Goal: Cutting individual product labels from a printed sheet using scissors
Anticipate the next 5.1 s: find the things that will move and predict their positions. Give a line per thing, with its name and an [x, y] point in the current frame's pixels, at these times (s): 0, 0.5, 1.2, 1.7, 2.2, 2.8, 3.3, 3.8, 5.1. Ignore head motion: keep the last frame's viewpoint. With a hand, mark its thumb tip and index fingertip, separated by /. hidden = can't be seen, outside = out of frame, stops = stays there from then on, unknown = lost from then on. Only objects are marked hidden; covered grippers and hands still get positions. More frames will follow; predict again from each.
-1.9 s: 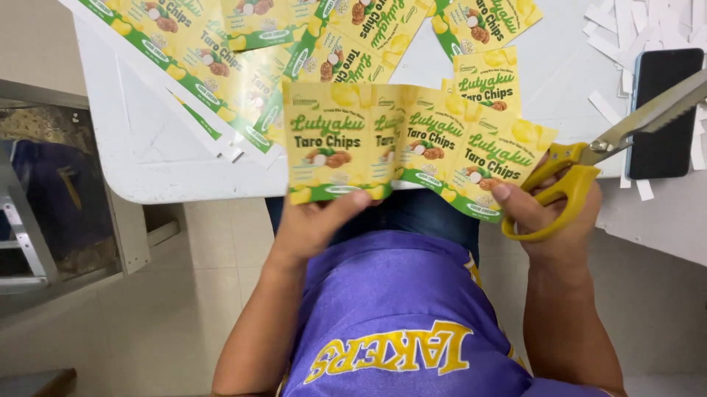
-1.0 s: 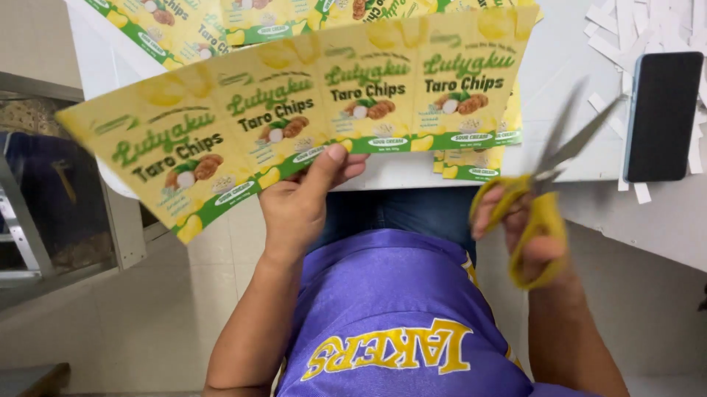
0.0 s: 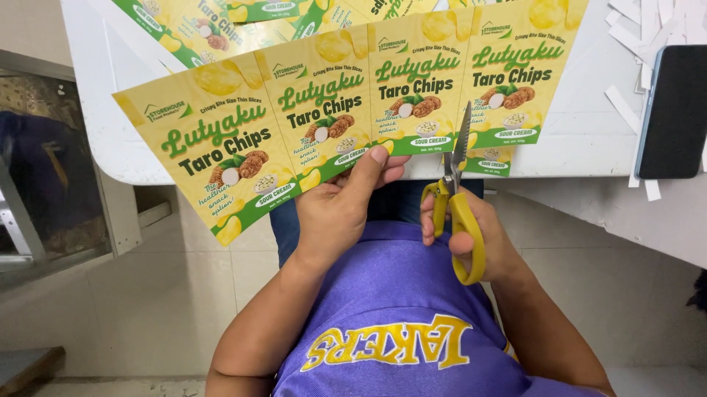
yellow-handled scissors: [451, 185] [451, 185] [451, 185] [451, 186] [451, 186] [449, 186] [451, 184] [451, 199] [443, 185]
left hand: [384, 151]/[395, 154] [385, 152]/[396, 155] [382, 150]/[393, 152] [383, 152]/[394, 154] [382, 152]/[393, 154] [404, 153]/[405, 149] [410, 153]/[419, 150] [413, 163]/[424, 163] [406, 148]/[415, 144]
right hand: [462, 249]/[422, 206] [460, 250]/[421, 206] [460, 251]/[420, 207] [459, 251]/[420, 209] [458, 250]/[419, 208] [452, 247]/[420, 209] [457, 248]/[422, 208] [454, 262]/[420, 221] [440, 246]/[414, 212]

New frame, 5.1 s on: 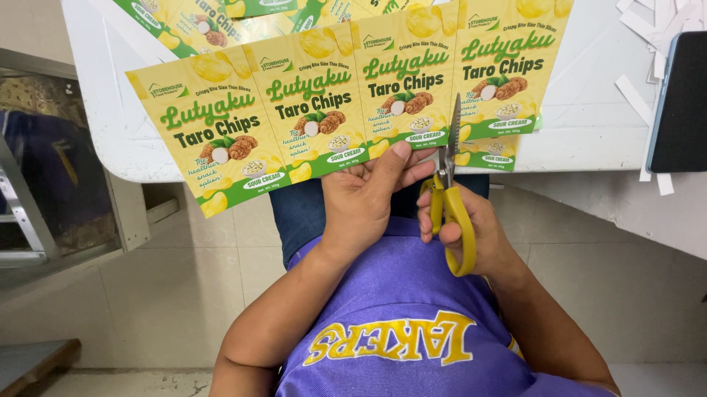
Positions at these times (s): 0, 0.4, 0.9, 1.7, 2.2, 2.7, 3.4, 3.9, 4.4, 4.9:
taro chips label strip: [357, 93] [357, 92] [359, 94] [368, 108] [367, 108] [377, 121] [373, 123] [376, 129] [374, 134] [320, 138]
left hand: [408, 142]/[417, 139] [408, 143]/[417, 139] [409, 144]/[419, 140] [413, 156]/[424, 158] [415, 152]/[423, 152] [416, 166]/[417, 160] [418, 164]/[418, 159] [419, 171]/[418, 171] [417, 174]/[417, 179] [398, 177]/[401, 174]
right hand: [444, 240]/[417, 206] [440, 237]/[419, 208] [432, 239]/[419, 213] [442, 231]/[423, 205] [437, 233]/[421, 206] [447, 230]/[424, 203] [441, 231]/[423, 205] [450, 230]/[426, 203] [446, 223]/[424, 203] [434, 211]/[420, 201]

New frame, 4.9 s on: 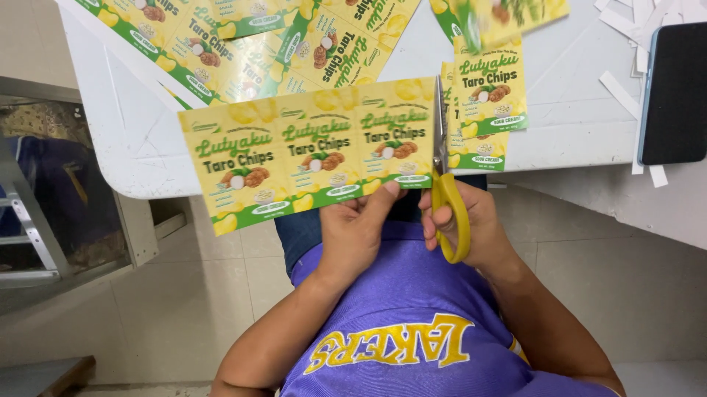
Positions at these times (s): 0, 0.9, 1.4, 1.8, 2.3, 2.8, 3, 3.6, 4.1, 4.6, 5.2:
yellow-handled scissors: [442, 172] [483, 182] [440, 187] [439, 179] [437, 177] [436, 178] [434, 177] [433, 177] [434, 177] [439, 178] [441, 179]
taro chips label strip: [317, 150] [349, 71] [380, 75] [389, 78] [390, 82] [390, 82] [389, 82] [390, 83] [389, 84] [400, 98] [403, 107]
left hand: [395, 183]/[397, 181] [355, 131]/[369, 135] [380, 137]/[397, 142] [390, 137]/[409, 139] [390, 144]/[410, 149] [392, 143]/[409, 143] [391, 143]/[407, 141] [390, 148]/[403, 143] [389, 147]/[403, 144] [390, 153]/[401, 151] [396, 162]/[411, 162]
right hand: [432, 216]/[418, 206] [495, 251]/[443, 194] [448, 252]/[412, 204] [445, 242]/[410, 203] [443, 239]/[411, 203] [439, 235]/[409, 202] [436, 235]/[408, 204] [427, 236]/[410, 209] [423, 239]/[410, 211] [438, 239]/[415, 210] [435, 238]/[417, 211]

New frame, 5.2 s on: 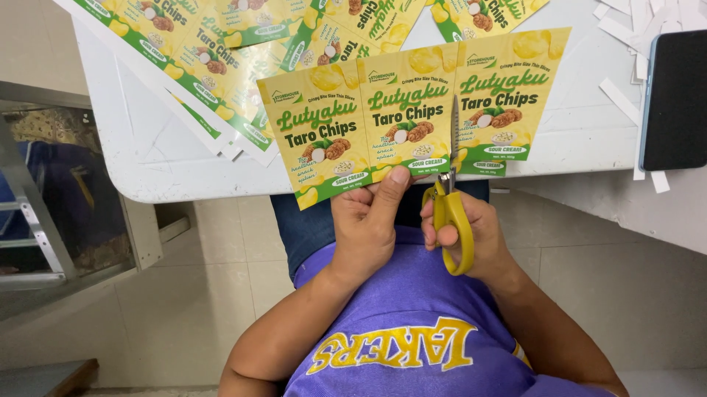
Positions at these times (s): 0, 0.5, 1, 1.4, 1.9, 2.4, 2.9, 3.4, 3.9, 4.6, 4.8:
yellow-handled scissors: [447, 185] [453, 186] [458, 186] [456, 186] [456, 181] [450, 173] [458, 169] [458, 169] [507, 166] [450, 213] [438, 206]
taro chips label strip: [410, 114] [416, 119] [421, 130] [418, 131] [414, 140] [369, 150] [342, 145] [270, 135] [400, 171] [392, 76] [421, 83]
left hand: [403, 168]/[417, 168] [407, 165]/[419, 169] [413, 174]/[427, 178] [411, 173]/[425, 177] [412, 180]/[424, 184] [398, 187]/[411, 189] [365, 187]/[368, 191] [286, 184]/[286, 180] [409, 213]/[404, 205] [370, 130]/[375, 127] [394, 133]/[401, 135]
right hand: [441, 244]/[422, 216] [447, 242]/[422, 216] [450, 237]/[425, 210] [447, 238]/[425, 213] [444, 226]/[424, 208] [445, 216]/[422, 208] [485, 185]/[430, 208] [485, 182]/[430, 207] [443, 218]/[453, 198] [462, 281]/[421, 231] [448, 272]/[413, 226]

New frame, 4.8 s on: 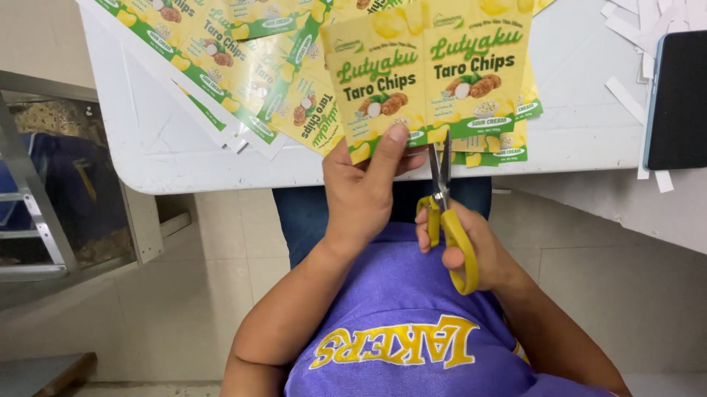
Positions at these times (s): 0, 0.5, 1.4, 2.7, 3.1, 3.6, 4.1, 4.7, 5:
yellow-handled scissors: [441, 201] [443, 185] [443, 184] [443, 184] [447, 182] [448, 183] [448, 182] [457, 183] [457, 183]
taro chips label strip: [428, 75] [439, 82] [441, 83] [443, 85] [454, 102] [456, 106] [454, 108] [462, 125] [457, 127]
left hand: [400, 125]/[406, 128] [411, 125]/[413, 147] [415, 124]/[415, 145] [419, 135]/[423, 142] [425, 140]/[428, 151] [427, 153]/[430, 172] [430, 161]/[429, 189] [437, 169]/[436, 202] [429, 167]/[430, 199]
right hand: [450, 266]/[415, 220] [448, 247]/[414, 211] [441, 243]/[417, 212] [429, 244]/[417, 219] [443, 242]/[422, 215] [440, 239]/[422, 215] [441, 238]/[422, 216] [447, 233]/[426, 213] [450, 233]/[427, 213]

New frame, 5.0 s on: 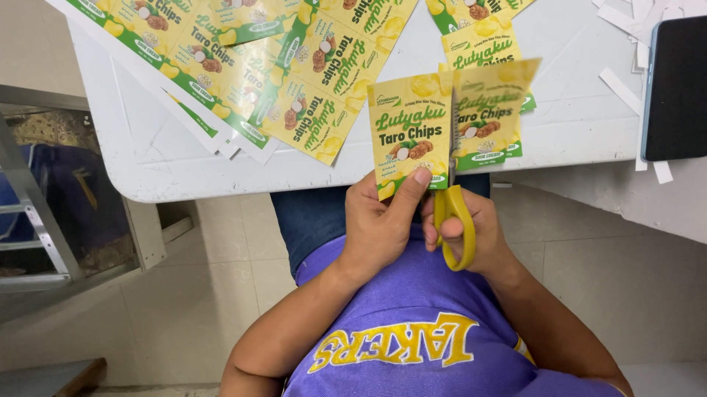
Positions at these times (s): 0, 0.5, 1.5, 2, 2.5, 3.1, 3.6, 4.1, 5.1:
yellow-handled scissors: [451, 182] [454, 177] [528, 179] [550, 171] [549, 172] [547, 173] [510, 179] [528, 150] [452, 191]
taro chips label strip: [447, 127] [416, 140] [331, 90] [372, 81] [410, 54] [458, 20] [458, 20] [458, 20] hidden
single taro chips label: [446, 116] [446, 116] [446, 116] [446, 116] [446, 116] [407, 140] [408, 148] [449, 156] [397, 87]
single taro chips label: hidden [494, 118] outside stops
left hand: [420, 168]/[423, 200] [430, 176]/[432, 204] [338, 136]/[307, 104] [369, 122]/[353, 86] [434, 123]/[422, 60] [391, 153]/[395, 122] [384, 150]/[373, 141] [453, 186]/[444, 183] [407, 130]/[408, 120]
right hand: [445, 233]/[423, 213] [443, 224]/[425, 211] [539, 225]/[489, 206] [563, 218]/[506, 197] [560, 219]/[507, 204] [554, 216]/[502, 200] [506, 232]/[475, 205] [467, 197]/[485, 173] [459, 256]/[426, 217]

